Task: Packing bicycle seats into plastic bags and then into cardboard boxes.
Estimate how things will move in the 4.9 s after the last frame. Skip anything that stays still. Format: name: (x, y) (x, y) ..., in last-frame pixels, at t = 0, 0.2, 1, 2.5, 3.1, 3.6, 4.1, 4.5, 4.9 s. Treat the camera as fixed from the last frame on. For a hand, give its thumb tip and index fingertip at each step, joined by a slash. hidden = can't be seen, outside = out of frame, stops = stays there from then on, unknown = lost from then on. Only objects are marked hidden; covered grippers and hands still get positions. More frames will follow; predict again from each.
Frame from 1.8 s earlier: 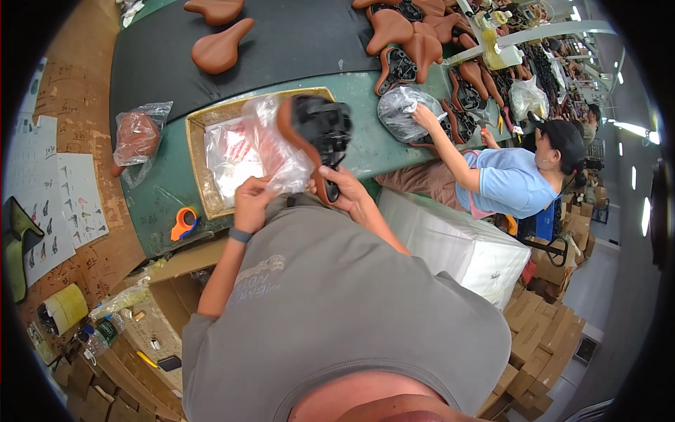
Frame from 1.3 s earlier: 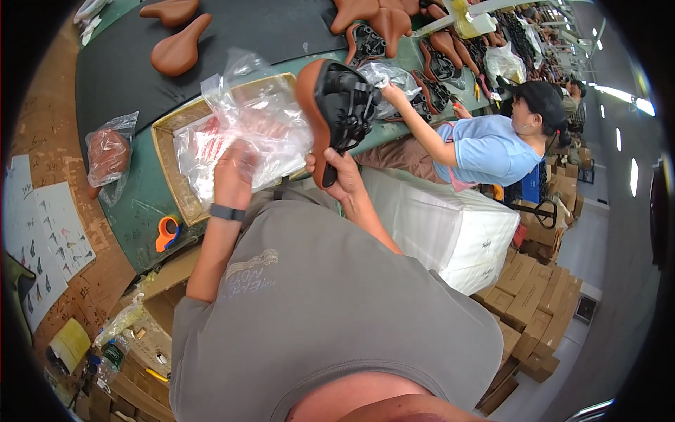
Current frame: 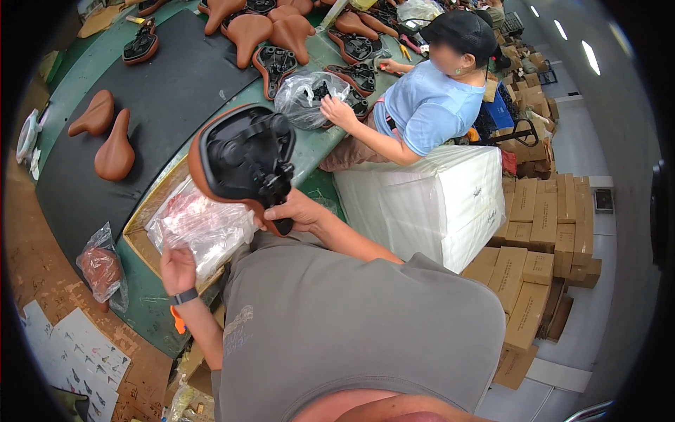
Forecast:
brown bicycle seat: (245, 160) (243, 164) (223, 198) (113, 246) stops
brown bicycle seat: hidden hidden hidden (277, 153) (291, 189) (290, 161) (266, 156) (258, 171) (176, 166)
clear plastic bag: (209, 227) (203, 232) (191, 161) (114, 247) stops
clear plastic bag: hidden hidden hidden (195, 212) (207, 203) (210, 197) (209, 210) (188, 208) (159, 159)
left hand: (166, 239)/(170, 233) (156, 235)/(160, 229) (206, 171)/(199, 167) (229, 198)/(224, 196) (232, 195)/(233, 183) (209, 217)/(195, 177) (176, 238)/(162, 213) (186, 190)/(192, 188) (101, 193)/(96, 183)
right hand: (266, 218)/(252, 202) (274, 225)/(251, 205) (259, 191)/(249, 150) (290, 169)/(297, 151) (293, 195)/(296, 196) (299, 196)/(286, 185) (274, 186)/(259, 183) (273, 210)/(261, 174) (191, 131)/(186, 135)

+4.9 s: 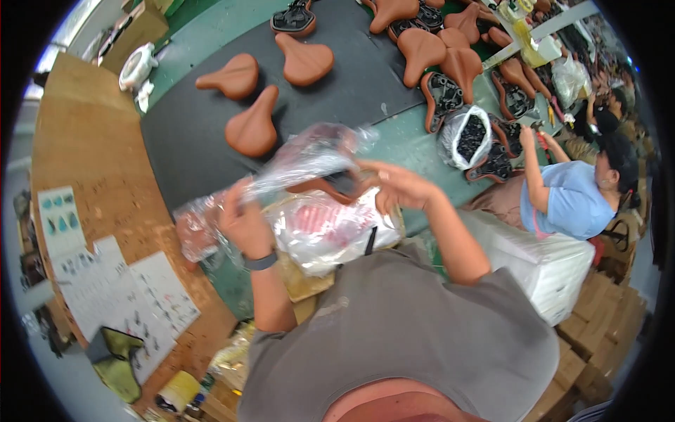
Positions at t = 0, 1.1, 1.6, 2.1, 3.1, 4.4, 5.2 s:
brown bicycle seat: (322, 164) (175, 152) stops
brown bicycle seat: (305, 60) (305, 60) (425, 200) (421, 216) (453, 207) (432, 191) (186, 211)
clear plastic bag: (311, 158) (179, 147) stops
clear plastic bag: hidden (340, 215) (340, 215) (337, 213) (393, 255) (354, 228) (186, 210)
left hand: (252, 199)/(249, 186) (371, 212)/(366, 212) (353, 212)/(348, 218) (352, 227)/(352, 225) (350, 254)/(356, 245) (306, 240)/(315, 236) (205, 237)/(197, 239)
right hand: (375, 174)/(359, 163) (418, 223)/(421, 214) (438, 229)/(449, 203) (427, 260)/(418, 247) (454, 274)/(433, 250) (425, 264)/(416, 239) (274, 93)/(261, 81)

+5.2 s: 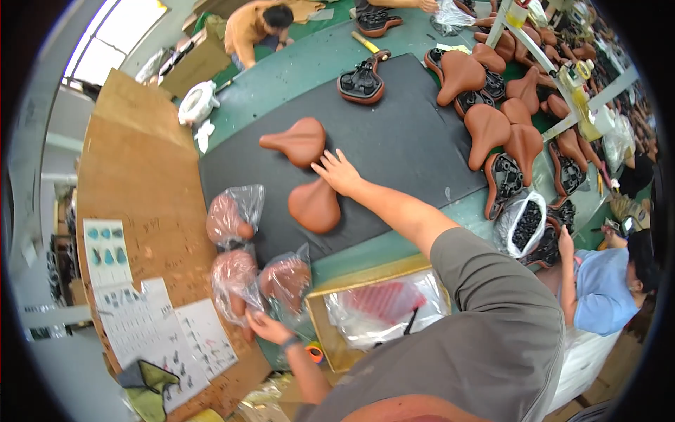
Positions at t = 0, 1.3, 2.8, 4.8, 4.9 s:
brown bicycle seat: (315, 204) (487, 318) (497, 373) (359, 276) (340, 237)
clear plastic bag: hidden (383, 282) (426, 343) (328, 238) (317, 239)
left hand: (257, 316)/(248, 315) (408, 297)/(405, 295) (379, 346)/(383, 344) (311, 293)/(313, 289) (338, 301)/(344, 292)
right hand: (327, 178)/(313, 165) (479, 325)/(478, 325) (506, 362)/(507, 336) (392, 299)/(383, 265) (352, 284)/(350, 246)

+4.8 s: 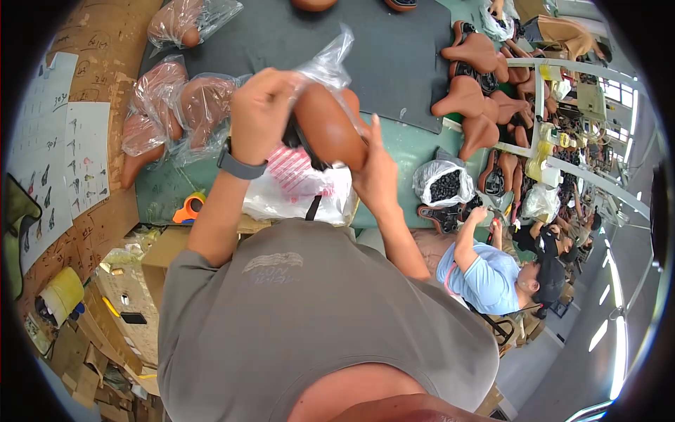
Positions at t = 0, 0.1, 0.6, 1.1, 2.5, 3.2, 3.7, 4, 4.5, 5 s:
brown bicycle seat: (327, 124) (326, 81) (123, 63) (141, 52) stops
brown bicycle seat: (351, 103) (351, 103) (361, 116) (379, 224) (380, 226) (379, 220) (378, 220) (350, 202) (371, 188) (283, 82)
clear plastic bag: (320, 72) (318, 64) (119, 72) (140, 55) stops
clear plastic bag: hidden hidden (297, 169) (297, 169) (315, 180) (299, 180) (295, 168) (291, 188) (289, 204) (266, 70)
left hand: (303, 99)/(309, 96) (327, 124)/(344, 118) (251, 134)/(250, 125) (314, 175)/(313, 175) (295, 197)/(305, 191) (315, 197)/(319, 188) (318, 192)/(313, 191) (316, 221)/(317, 217) (249, 209)/(258, 203) (175, 102)/(179, 86)
right hand: (348, 166)/(365, 126) (321, 127)/(345, 89) (364, 145)/(381, 111) (372, 238)/(362, 237) (366, 240)/(369, 237) (365, 237)/(372, 234) (368, 244)/(371, 238) (348, 256)/(345, 237) (353, 258)/(348, 238) (327, 105)/(324, 88)

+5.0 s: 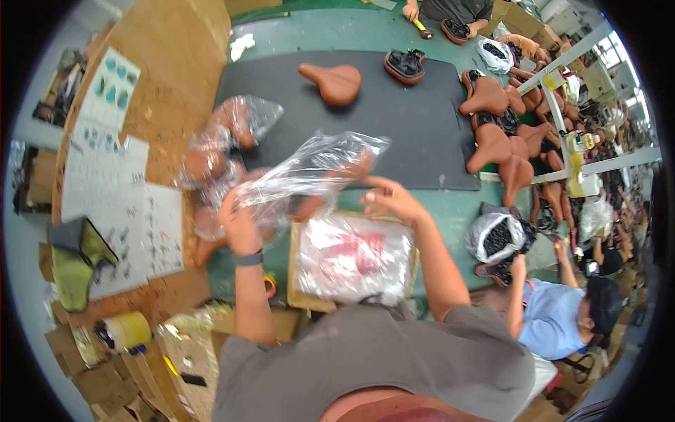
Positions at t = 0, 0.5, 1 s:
brown bicycle seat: (332, 177) (262, 176) (262, 176)
brown bicycle seat: (334, 82) (347, 90) (451, 251)
clear plastic bag: (316, 169) (265, 182) (265, 182)
left hand: (248, 198)/(250, 186) (255, 249)/(235, 244) (400, 266)/(395, 265)
right hand: (370, 192)/(366, 178) (355, 90)/(364, 96) (454, 260)/(445, 265)

